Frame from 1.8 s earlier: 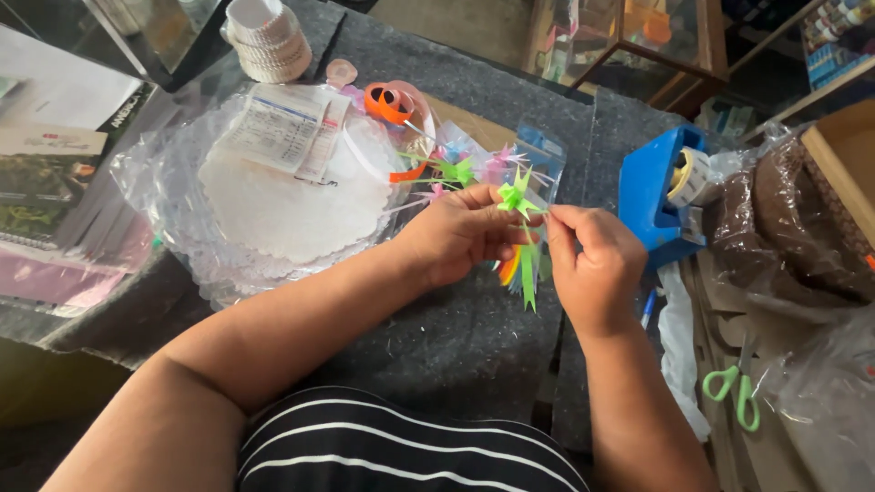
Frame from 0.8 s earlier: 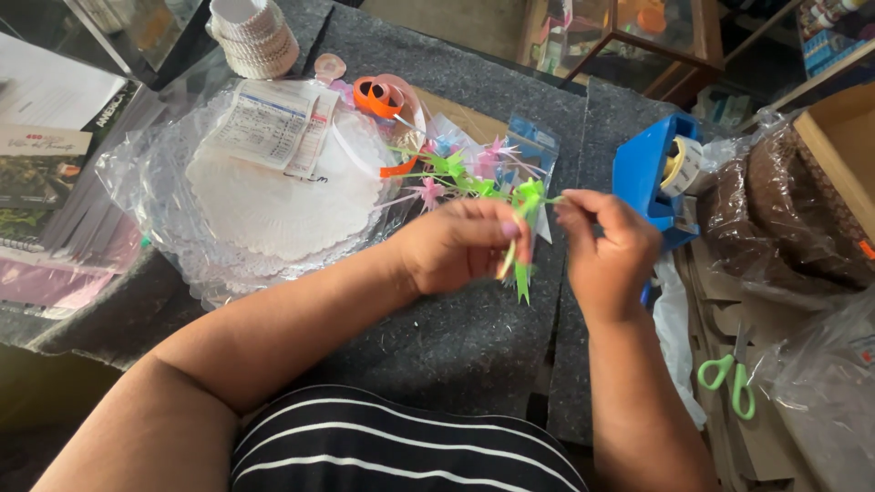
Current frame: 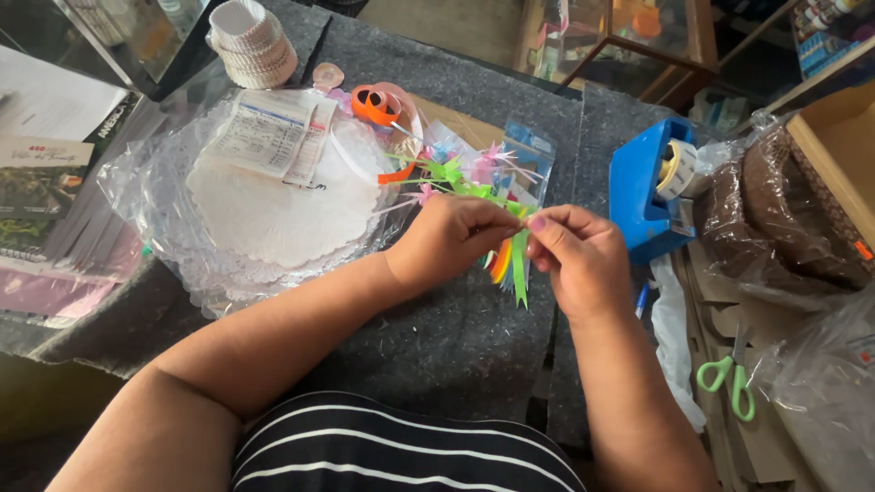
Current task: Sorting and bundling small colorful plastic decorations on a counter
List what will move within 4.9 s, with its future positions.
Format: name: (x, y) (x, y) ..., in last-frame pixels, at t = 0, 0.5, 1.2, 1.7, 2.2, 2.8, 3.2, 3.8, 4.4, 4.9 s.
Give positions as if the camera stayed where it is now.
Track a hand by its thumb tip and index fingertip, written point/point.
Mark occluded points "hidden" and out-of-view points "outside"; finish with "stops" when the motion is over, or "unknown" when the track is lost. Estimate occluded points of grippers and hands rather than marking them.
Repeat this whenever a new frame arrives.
green ribbon bow: (520, 215) (518, 220) (523, 223) (518, 223) (516, 237) (517, 244) (518, 236) (518, 230) (512, 238) (513, 223)
left hand: (513, 229)/(520, 223) (515, 238)/(514, 238) (513, 243)/(515, 245) (509, 248)/(511, 249) (509, 249)/(508, 250) (510, 245)/(509, 245) (510, 240)/(511, 240) (517, 247)/(517, 247) (516, 240)/(515, 230) (514, 238)/(516, 230)
right hand: (534, 218)/(528, 224) (524, 221)/(519, 222) (598, 204)/(594, 192) (517, 231)/(511, 229) (529, 247)/(518, 248) (525, 250)/(519, 246) (574, 215)/(567, 209) (537, 219)/(533, 232) (530, 216)/(520, 227) (517, 229)/(512, 238)

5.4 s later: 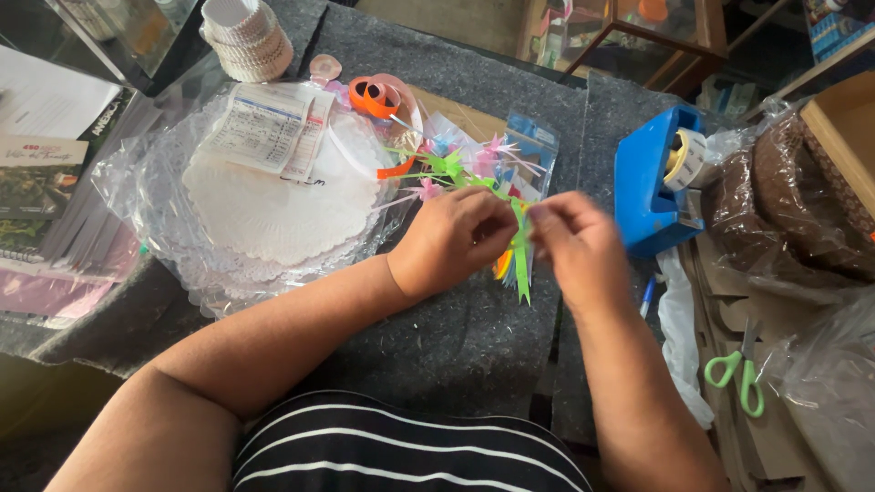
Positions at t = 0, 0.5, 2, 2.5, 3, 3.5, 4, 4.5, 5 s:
green ribbon bow: (520, 225) (502, 237) (509, 251) (532, 197) (517, 207) (500, 216) (495, 207) (488, 200) (488, 200)
left hand: (517, 229)/(512, 221) (509, 219)/(505, 219) (511, 219)/(511, 225) (506, 212)/(500, 216) (482, 198)/(479, 198) (476, 184)/(469, 188) (471, 184)/(465, 185) (426, 174)/(424, 168) (466, 177)/(469, 166)
right hand: (531, 207)/(526, 215) (505, 226)/(513, 225) (520, 228)/(511, 230) (558, 207)/(553, 211) (561, 216)/(554, 226) (530, 238)/(528, 252) (535, 232)/(532, 248) (544, 217)/(545, 218) (512, 260)/(531, 262)

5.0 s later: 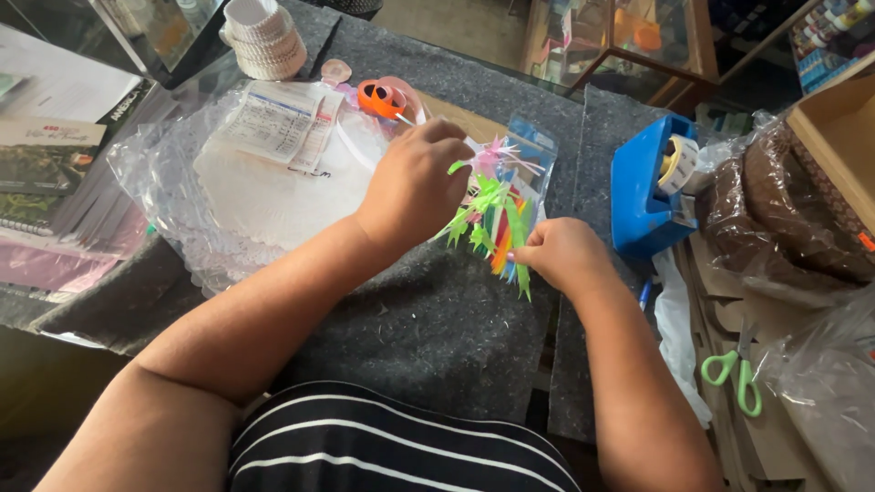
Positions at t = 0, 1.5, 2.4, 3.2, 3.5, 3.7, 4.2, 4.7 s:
green ribbon bow: (491, 193) (491, 193) (487, 196) (500, 145) stops
green ribbon bow: (480, 169) (480, 169) (480, 169) (480, 169) (480, 169) (414, 149) (517, 112) (536, 135)
green pull-bow ribbon: (518, 243) (506, 239) (491, 227) (486, 221) (485, 224) (487, 232) (486, 222) (489, 218)
left hand: (468, 168)/(471, 157) (503, 267)/(481, 264) (508, 306)/(505, 287) stops
right hand: (511, 255)/(530, 259) (505, 239)/(509, 256) (506, 195)/(489, 187) (574, 147)/(584, 124) (475, 179)/(472, 141) (455, 184)/(444, 150) (552, 127)/(552, 112) (605, 122)/(613, 105)

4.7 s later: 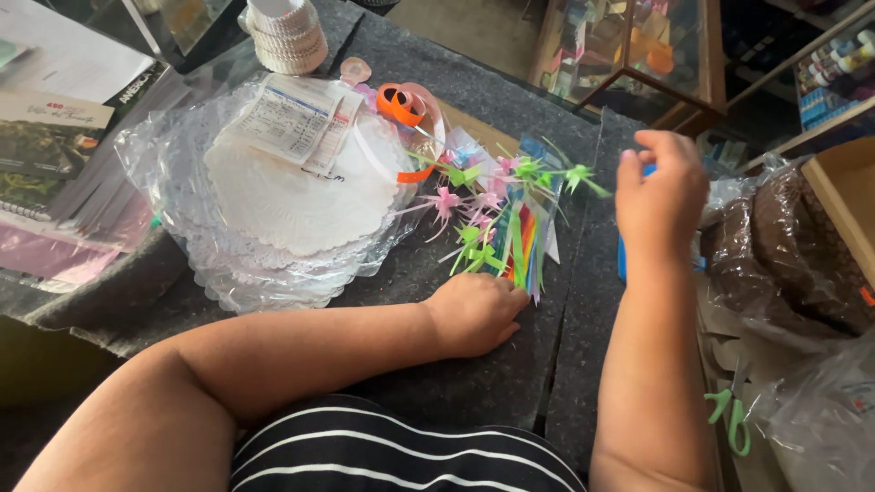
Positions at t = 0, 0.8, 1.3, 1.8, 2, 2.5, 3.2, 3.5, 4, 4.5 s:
green ribbon bow: (462, 176) (484, 162) (530, 173) (584, 185) stops
green ribbon bow: (469, 238) (469, 238) (469, 238) (467, 241) (463, 239) (467, 235) (565, 170) (578, 191) (583, 197) (583, 197)
green ribbon bow: (483, 256) (483, 256) (483, 256) (491, 264) (495, 267) (505, 277) (594, 215) (589, 206) (596, 210) (596, 210)
green pull-bow ribbon: (517, 250) (517, 249) (517, 250) hidden hidden hidden (518, 249) (517, 244) (547, 250) (531, 249)
left hand: (513, 329)/(512, 305) (512, 328)/(510, 305) (514, 325)/(513, 304) (514, 324)/(516, 303) (514, 328)/(515, 307) (517, 328)/(514, 306) (515, 330)/(513, 308) (511, 301)/(506, 298) (524, 278)/(520, 286) (517, 235)/(515, 236)
right hand: (629, 154)/(639, 138) (500, 166)/(493, 156) (526, 199)/(529, 201) (461, 255)/(461, 231) (477, 237)/(469, 225) (458, 253)/(461, 234) (581, 170)/(584, 157) (590, 187)/(606, 168) (549, 247)/(542, 241) (535, 256)/(538, 253)

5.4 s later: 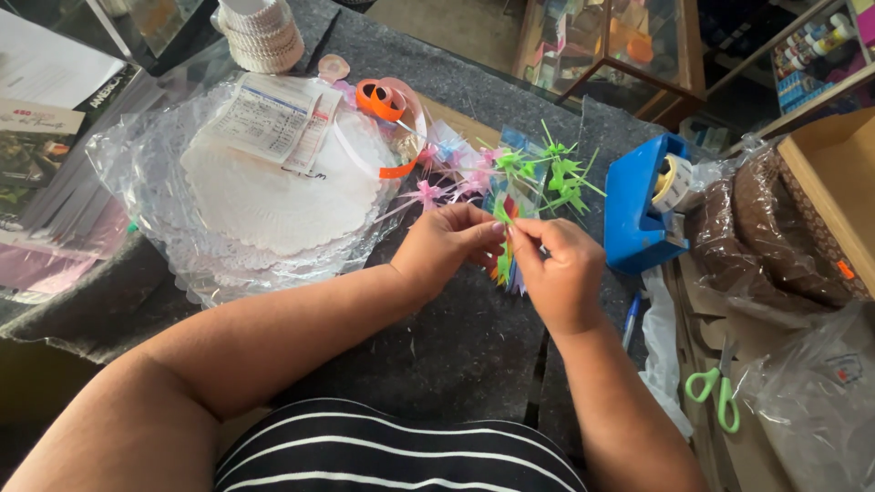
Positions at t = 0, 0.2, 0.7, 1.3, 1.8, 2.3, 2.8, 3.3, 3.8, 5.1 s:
green pull-bow ribbon: (505, 230) (501, 234) (503, 239) (508, 230) (507, 233) (506, 237) (498, 256) (493, 262) (496, 281) (501, 273)
left hand: (505, 228)/(500, 229) (506, 228)/(501, 231) (507, 228)/(502, 233) (506, 234)/(499, 231) (505, 238)/(499, 236) (503, 241)/(500, 239) (508, 230)/(508, 227) (505, 248)/(512, 241) (510, 246)/(510, 245) (504, 241)/(499, 243)
right hand: (511, 225)/(514, 225) (501, 229)/(501, 228) (504, 233)/(509, 226) (520, 224)/(520, 220) (522, 228)/(535, 230) (521, 228)/(522, 227) (497, 235)/(503, 239) (503, 242)/(505, 244) (509, 241)/(511, 244) (514, 236)/(517, 242)

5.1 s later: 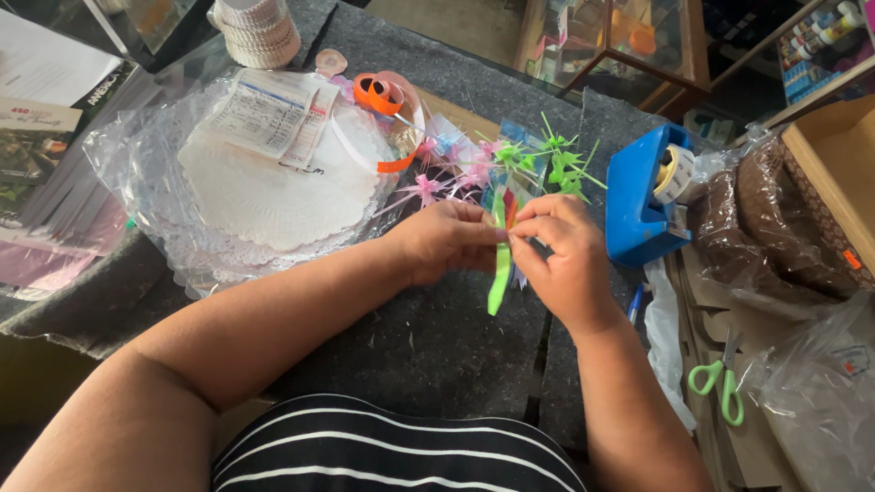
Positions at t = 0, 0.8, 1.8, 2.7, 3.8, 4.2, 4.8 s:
green pull-bow ribbon: (500, 267) (494, 266) (506, 260) (509, 264) (506, 231) (512, 224) (513, 214)
left hand: (504, 235)/(498, 237) (502, 233)/(493, 225) (496, 243)/(501, 237) (507, 255)/(512, 248) (505, 222)/(505, 210) (498, 216)/(498, 208) (498, 233)/(500, 199)
right hand: (512, 229)/(516, 235) (515, 226)/(515, 232) (511, 234)/(511, 234) (525, 222)/(525, 226) (533, 219)/(537, 222) (538, 223)/(535, 228) (513, 238)/(519, 244)

